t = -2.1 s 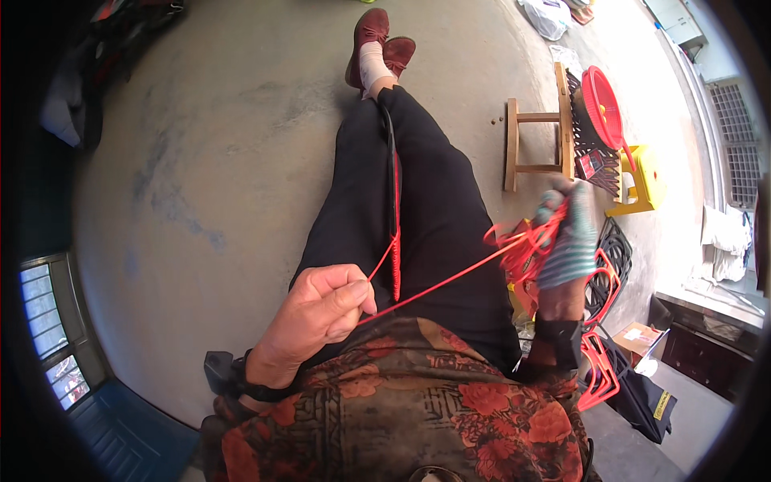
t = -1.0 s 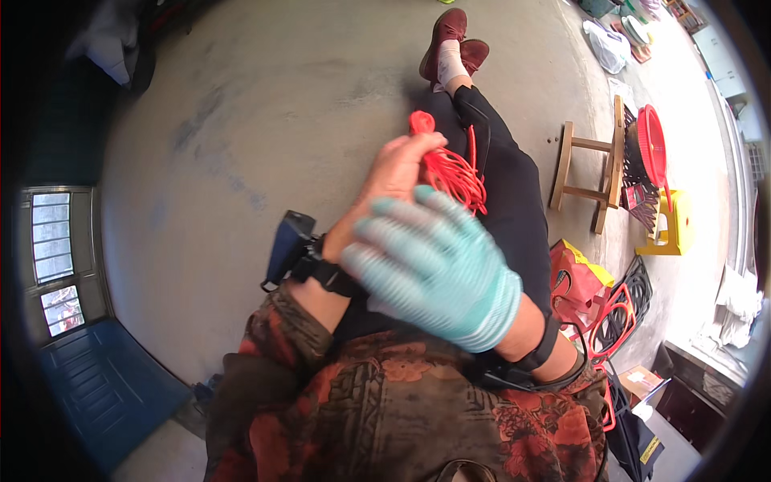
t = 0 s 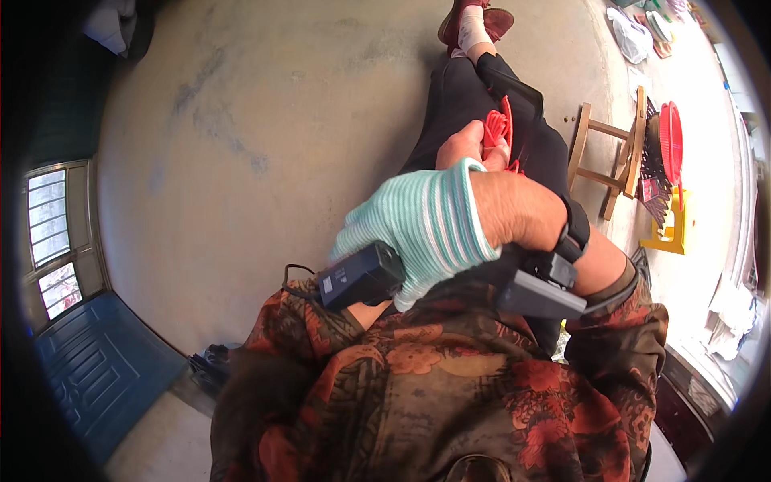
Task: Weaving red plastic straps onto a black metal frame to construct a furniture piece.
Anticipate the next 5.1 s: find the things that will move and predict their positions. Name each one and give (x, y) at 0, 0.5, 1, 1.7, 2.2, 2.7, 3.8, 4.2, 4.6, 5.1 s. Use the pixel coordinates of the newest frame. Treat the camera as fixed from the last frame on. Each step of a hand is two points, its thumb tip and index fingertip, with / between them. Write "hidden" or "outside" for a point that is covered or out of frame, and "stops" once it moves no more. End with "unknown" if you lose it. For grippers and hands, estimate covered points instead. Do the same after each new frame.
bundle of red plastic strap: (495, 133) (491, 124) (479, 125) (485, 130) (492, 131) (482, 136) (456, 109) (466, 105) (463, 105) (478, 125)
left hand: (496, 143)/(493, 148) (460, 149)/(472, 145) (453, 99)/(464, 105) (470, 104)/(473, 110) (474, 110)/(468, 113) (468, 106)/(465, 113) (437, 93)/(441, 90) (435, 92)/(441, 89) (439, 92)/(443, 88) (467, 95)/(467, 104)
right hand: (405, 295)/(360, 250) (427, 261)/(377, 217) (377, 256)/(389, 223) (378, 257)/(383, 170) (407, 220)/(445, 155) (410, 277)/(441, 219) (408, 270)/(405, 236) (409, 254)/(423, 217) (419, 238)/(431, 212) (411, 271)/(417, 249)

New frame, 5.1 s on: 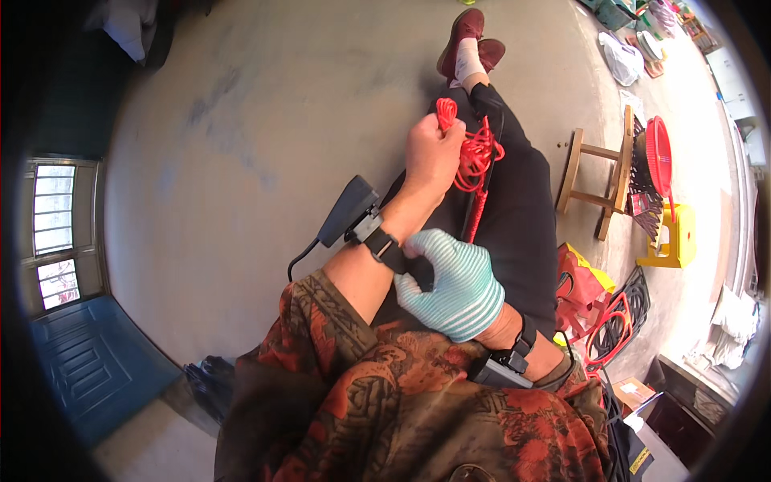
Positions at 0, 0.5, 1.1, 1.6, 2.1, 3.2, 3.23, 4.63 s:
bundle of red plastic strap: (470, 147) (428, 186) (431, 305) (180, 433) (383, 214) (482, 163) (495, 164) (540, 163)
left hand: (460, 120)/(461, 128) (428, 149)/(433, 160) (417, 322)/(421, 303) (194, 357)/(195, 345) (393, 197)/(389, 170) (459, 169)/(473, 152) (462, 167)/(476, 148) (471, 147)/(478, 132)
right hand: (407, 270)/(412, 249) (525, 227)/(534, 211) (485, 261)/(519, 186) (448, 246)/(456, 177) (543, 294)/(503, 297) (511, 179)/(510, 166) (521, 177)/(519, 165) (530, 165)/(540, 157)

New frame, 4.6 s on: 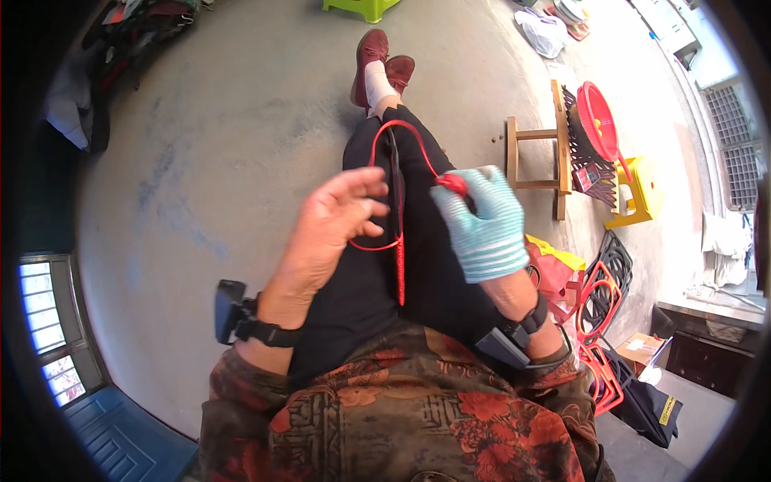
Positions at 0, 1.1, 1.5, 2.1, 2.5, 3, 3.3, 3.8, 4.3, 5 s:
bundle of red plastic strap: (453, 186) (363, 242) (332, 199) (468, 208) (462, 259) (420, 246) (444, 263) (424, 183) (332, 263) (390, 258)
left hand: (371, 197)/(379, 174) (384, 248)/(375, 234) (336, 210)/(333, 196) (379, 233)/(385, 235) (307, 206)/(352, 219) (351, 320)/(359, 326) (345, 304)/(365, 309) (393, 207)/(401, 194) (293, 226)/(320, 231) (395, 250)/(381, 241)
right hand: (442, 191)/(452, 179) (467, 384)/(454, 379) (493, 198)/(502, 166) (525, 187)/(519, 194) (436, 250)/(450, 227) (403, 250)/(419, 229) (430, 227)/(433, 221) (416, 185)/(418, 181) (394, 229)/(416, 145) (447, 338)/(444, 338)

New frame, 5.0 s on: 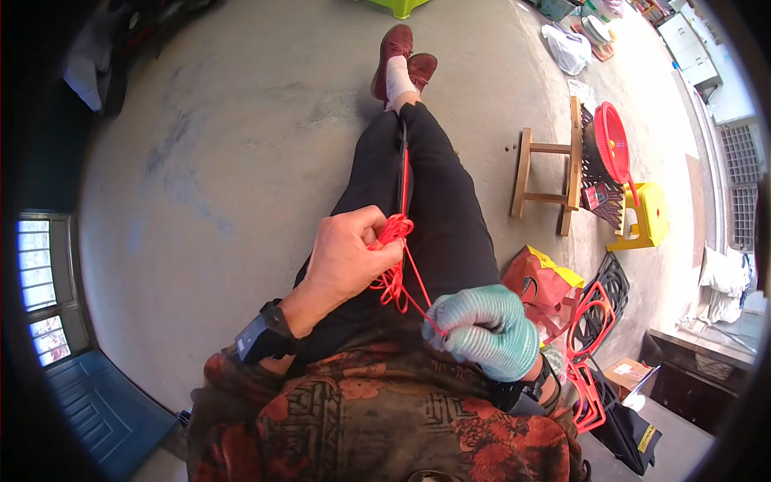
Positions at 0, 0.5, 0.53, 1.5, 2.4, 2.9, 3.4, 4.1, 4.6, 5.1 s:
bundle of red plastic strap: (390, 251) (355, 184) (363, 184) (429, 294) (365, 198) (257, 215) (369, 234) (401, 187) (416, 183) (418, 183)
left hand: (397, 243)/(384, 233) (358, 209)/(370, 187) (364, 208)/(375, 185) (343, 292)/(353, 309) (334, 178)/(352, 180) (236, 170)/(263, 188) (392, 234)/(377, 222) (380, 219)/(384, 215) (360, 211)/(364, 216) (348, 206)/(355, 211)
right hand: (443, 335)/(439, 334) (410, 203)/(412, 188) (411, 204)/(414, 190) (445, 215)/(427, 221) (435, 192)/(465, 156) (453, 340)/(445, 327) (500, 316)/(492, 308) (497, 254)/(507, 254) (431, 196)/(430, 196) (427, 203)/(436, 202)

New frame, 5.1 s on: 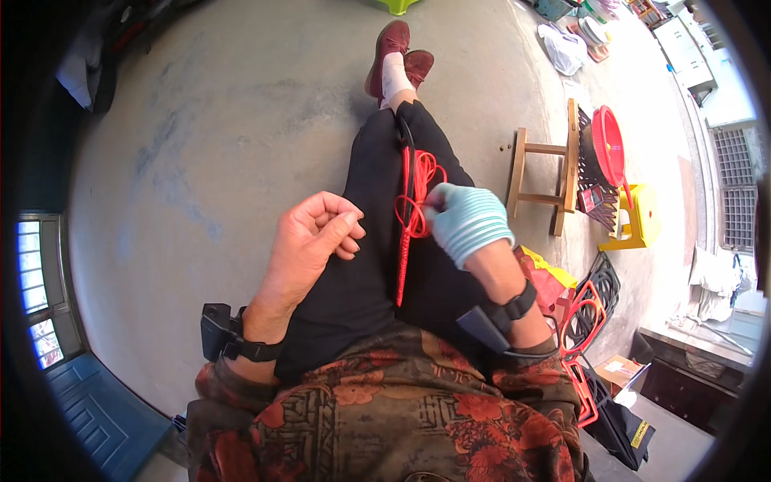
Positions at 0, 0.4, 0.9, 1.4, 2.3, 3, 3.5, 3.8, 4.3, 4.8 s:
bundle of red plastic strap: (419, 187) (466, 180) (423, 191) (411, 176) (485, 191) (394, 251) (482, 229) (400, 204) (317, 337) (339, 234)
left hand: (351, 212)/(357, 217) (379, 221)/(385, 218) (391, 208)/(397, 208) (397, 199)/(403, 204) (374, 194)/(381, 220) (301, 288)/(323, 291) (326, 242)/(365, 198) (395, 215)/(400, 202) (286, 365)/(323, 319) (354, 227)/(341, 227)
right hand: (429, 207)/(437, 206) (481, 191)/(476, 192) (427, 206)/(429, 201) (412, 218)/(427, 188) (536, 176)/(520, 165) (381, 261)/(405, 235) (494, 205)/(498, 195) (418, 206)/(414, 193) (382, 265)/(381, 209) (469, 332)/(459, 323)

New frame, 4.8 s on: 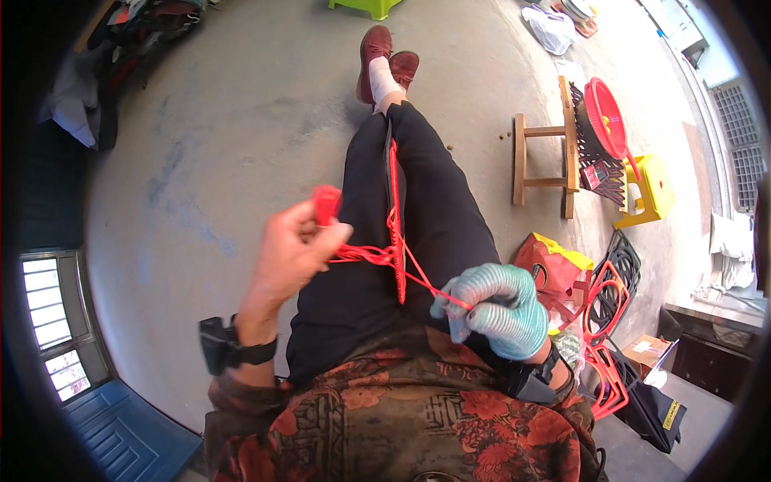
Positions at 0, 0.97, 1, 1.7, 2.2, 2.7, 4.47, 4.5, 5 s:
bundle of red plastic strap: (335, 235) (413, 182) (436, 178) (415, 262) (464, 268) (422, 276) (401, 291) (405, 287) (416, 269)
left hand: (348, 226)/(338, 228) (370, 203)/(374, 192) (366, 201)/(370, 190) (335, 313)/(345, 326) (393, 277)/(391, 236) (390, 267)/(396, 268) (375, 265)/(374, 261) (375, 265)/(373, 261) (377, 266)/(375, 237)
right hand: (464, 319)/(453, 311) (442, 178)/(433, 168) (463, 166)/(450, 159) (393, 241)/(398, 229) (500, 179)/(460, 186) (428, 270)/(421, 241) (407, 263)/(405, 253) (412, 254)/(411, 249) (444, 222)/(450, 209)

